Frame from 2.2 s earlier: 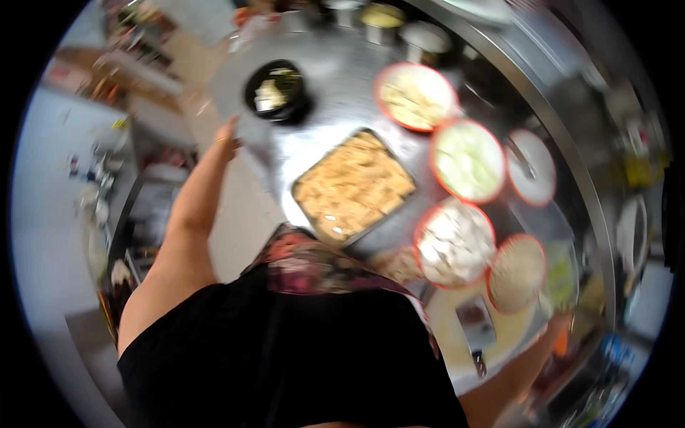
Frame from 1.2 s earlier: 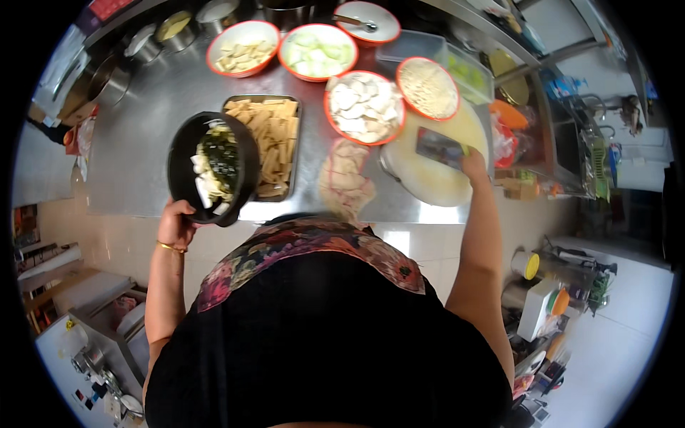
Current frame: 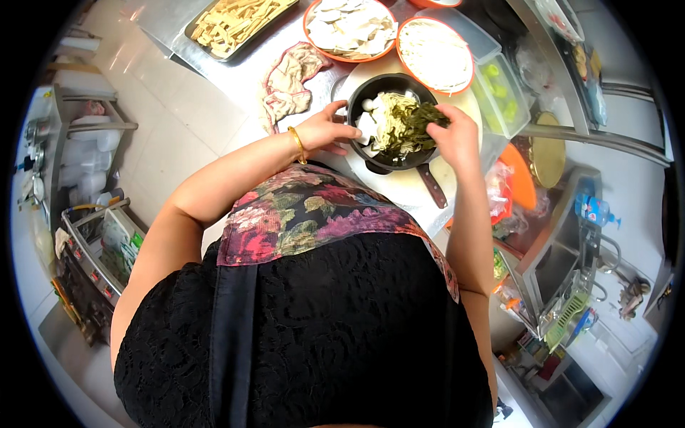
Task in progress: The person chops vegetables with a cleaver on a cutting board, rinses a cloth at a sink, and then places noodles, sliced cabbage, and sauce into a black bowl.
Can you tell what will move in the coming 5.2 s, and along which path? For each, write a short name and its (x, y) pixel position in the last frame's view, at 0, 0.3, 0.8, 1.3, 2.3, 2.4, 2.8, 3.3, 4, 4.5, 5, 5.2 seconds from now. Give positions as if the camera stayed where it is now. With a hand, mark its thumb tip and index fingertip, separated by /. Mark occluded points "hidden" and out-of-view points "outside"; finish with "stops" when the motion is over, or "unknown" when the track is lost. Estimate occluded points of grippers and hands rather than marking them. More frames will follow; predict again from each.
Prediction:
bunch of dark green seaweed strips: (418, 126) (464, 118) (546, 112) (459, 109) stops
left hand: (359, 131)/(343, 103) (318, 111)/(315, 101) (293, 96)/(293, 69) (295, 100)/(295, 72) stops
right hand: (432, 122)/(435, 105) (472, 119)/(472, 99) (563, 114)/(568, 106) (464, 115)/(466, 107) (499, 103)/(501, 97) (525, 102)/(529, 97) (423, 130)/(420, 129) (418, 143)/(416, 146) (422, 137)/(420, 132) (410, 139)/(415, 136) (494, 116)/(495, 110) (437, 127)/(439, 121)

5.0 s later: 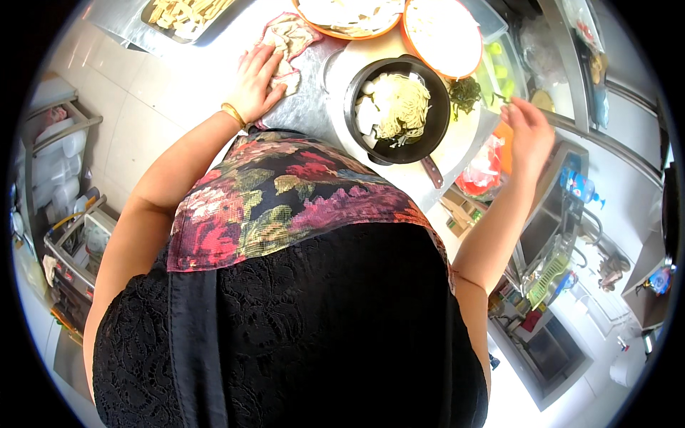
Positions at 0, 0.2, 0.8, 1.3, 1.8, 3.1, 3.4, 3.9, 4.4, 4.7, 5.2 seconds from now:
right hand: (503, 108)/(504, 102) (442, 114)/(444, 107) (425, 120)/(423, 112) (410, 131)/(410, 127) (410, 131)/(410, 127) (407, 136)/(410, 135) (460, 112)/(460, 108) (408, 131)/(415, 133) (413, 136)/(410, 136) (419, 141)/(410, 139) (412, 156)/(406, 150)

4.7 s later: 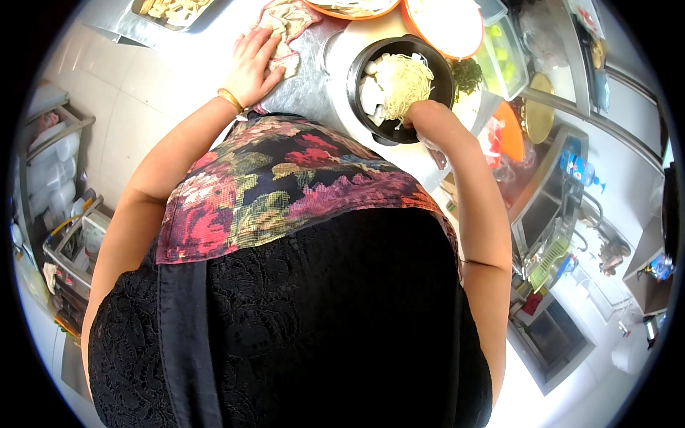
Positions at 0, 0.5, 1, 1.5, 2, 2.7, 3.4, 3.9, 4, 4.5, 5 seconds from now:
black bowl: (400, 91) (400, 91) (400, 91) (400, 91) (400, 91) (400, 91) (400, 91) (400, 91) (400, 91) (400, 91) (332, 73)
cleaver with wooden handle: (436, 155) (436, 155) (436, 155) (436, 155) (436, 155) (436, 155) (436, 155) (436, 155) (436, 155) (436, 155) (416, 92)
right hand: (422, 122)/(413, 121) (417, 137)/(411, 131) (494, 79)/(495, 72) (398, 119)/(409, 119) (448, 103)/(447, 99) (379, 82)/(381, 82) (417, 76)/(417, 73) (493, 73)/(493, 72) (491, 72)/(491, 73) (457, 97)/(461, 96) (433, 150)/(446, 130)

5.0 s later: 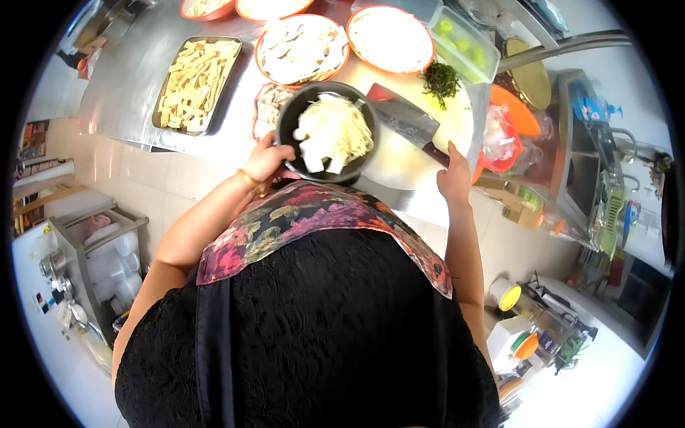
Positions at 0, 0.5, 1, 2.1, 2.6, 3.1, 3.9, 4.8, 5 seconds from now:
black bowl: (327, 133) (302, 137) (347, 123) (354, 118) stops
cleaver with wooden handle: (406, 119) (410, 117) (407, 125) (422, 156) (445, 145) (430, 149) (427, 142) (442, 179) (464, 158)
pale green vegetable piece: (431, 103) (431, 103) (431, 103) (425, 104) (426, 157) (426, 157) (425, 156) (434, 155) (417, 140)
left hand: (295, 148)/(295, 130) (273, 159)/(271, 141) (318, 147)/(314, 130) (419, 106)/(430, 98) (421, 158)/(430, 150) (420, 156)/(425, 149) (422, 156)/(426, 150) (443, 173)/(441, 151) (431, 150)/(430, 129)
right hand: (449, 162)/(452, 139) (442, 154)/(442, 134) (444, 105)/(446, 98) (468, 187)/(457, 164) (480, 176)/(481, 175) (464, 176)/(466, 176) (457, 175)/(461, 176) (476, 189)/(470, 181) (474, 188)/(474, 191)

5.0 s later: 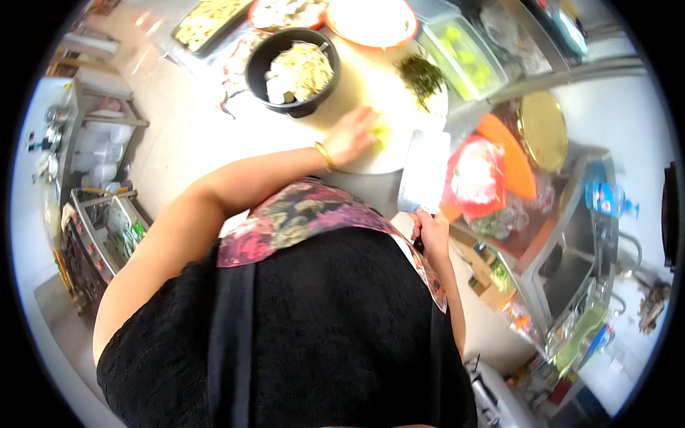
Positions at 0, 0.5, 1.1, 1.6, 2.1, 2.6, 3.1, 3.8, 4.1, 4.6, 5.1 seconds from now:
cleaver with wooden handle: (424, 175) (366, 104) (473, 181) (470, 197) (468, 195) (466, 190) (468, 194) (473, 180) (473, 169) (467, 197) (488, 193)
pale green vegetable piece: (379, 135) (358, 75) (288, 62) stops
left hand: (376, 138)/(385, 117) (359, 78)/(362, 45) (472, 77)/(477, 75) (463, 92)/(462, 78) (451, 65)/(453, 73) (453, 76)/(459, 76) (456, 84)/(452, 83) (337, 3)/outside (319, 29)/(339, 16) (451, 48)/(463, 46) (458, 49)/(466, 44)
right hand: (418, 208)/(417, 212) (375, 148)/(379, 151) (457, 211)/(456, 211) (456, 220)/(454, 221) (454, 220)/(452, 221) (453, 216)/(451, 217) (454, 219)/(453, 221) (455, 214)/(456, 212) (452, 207)/(453, 204) (450, 221)/(450, 222) (465, 217)/(465, 213)

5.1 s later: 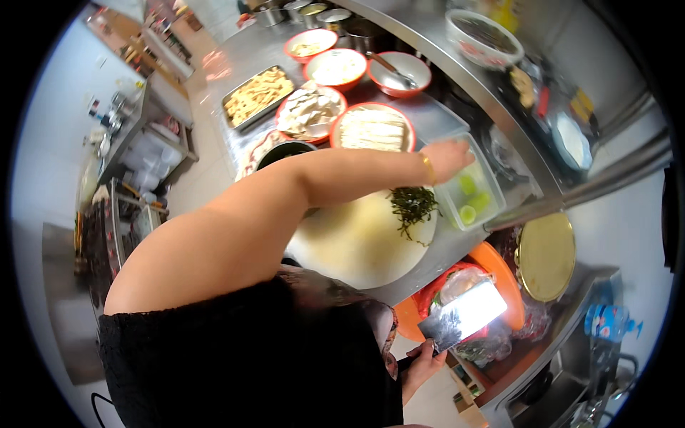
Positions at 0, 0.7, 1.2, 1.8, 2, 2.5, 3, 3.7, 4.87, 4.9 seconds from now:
cleaver with wooden handle: (463, 317) (376, 278) (366, 269) (368, 245) (363, 240) (351, 249) (355, 260) stops
pale green vegetable chunk: (468, 158) hidden hidden (356, 254) (342, 253) (345, 260) (343, 261) (340, 261) (334, 262) (334, 262)
left hand: (450, 168)/(460, 161) (354, 260)/(356, 256) (349, 254)/(351, 251) (344, 256)/(347, 249) (340, 245)/(337, 234) (333, 260)/(342, 253) unknown
right hand: (427, 339)/(431, 334) (367, 314)/(377, 317) (371, 308)/(380, 307) (373, 277)/(381, 279) (376, 275)/(383, 271) (364, 285)/(372, 282) (364, 291)/(370, 292) (362, 296)/(371, 301) (356, 297)/(365, 303) (357, 298)/(366, 303)

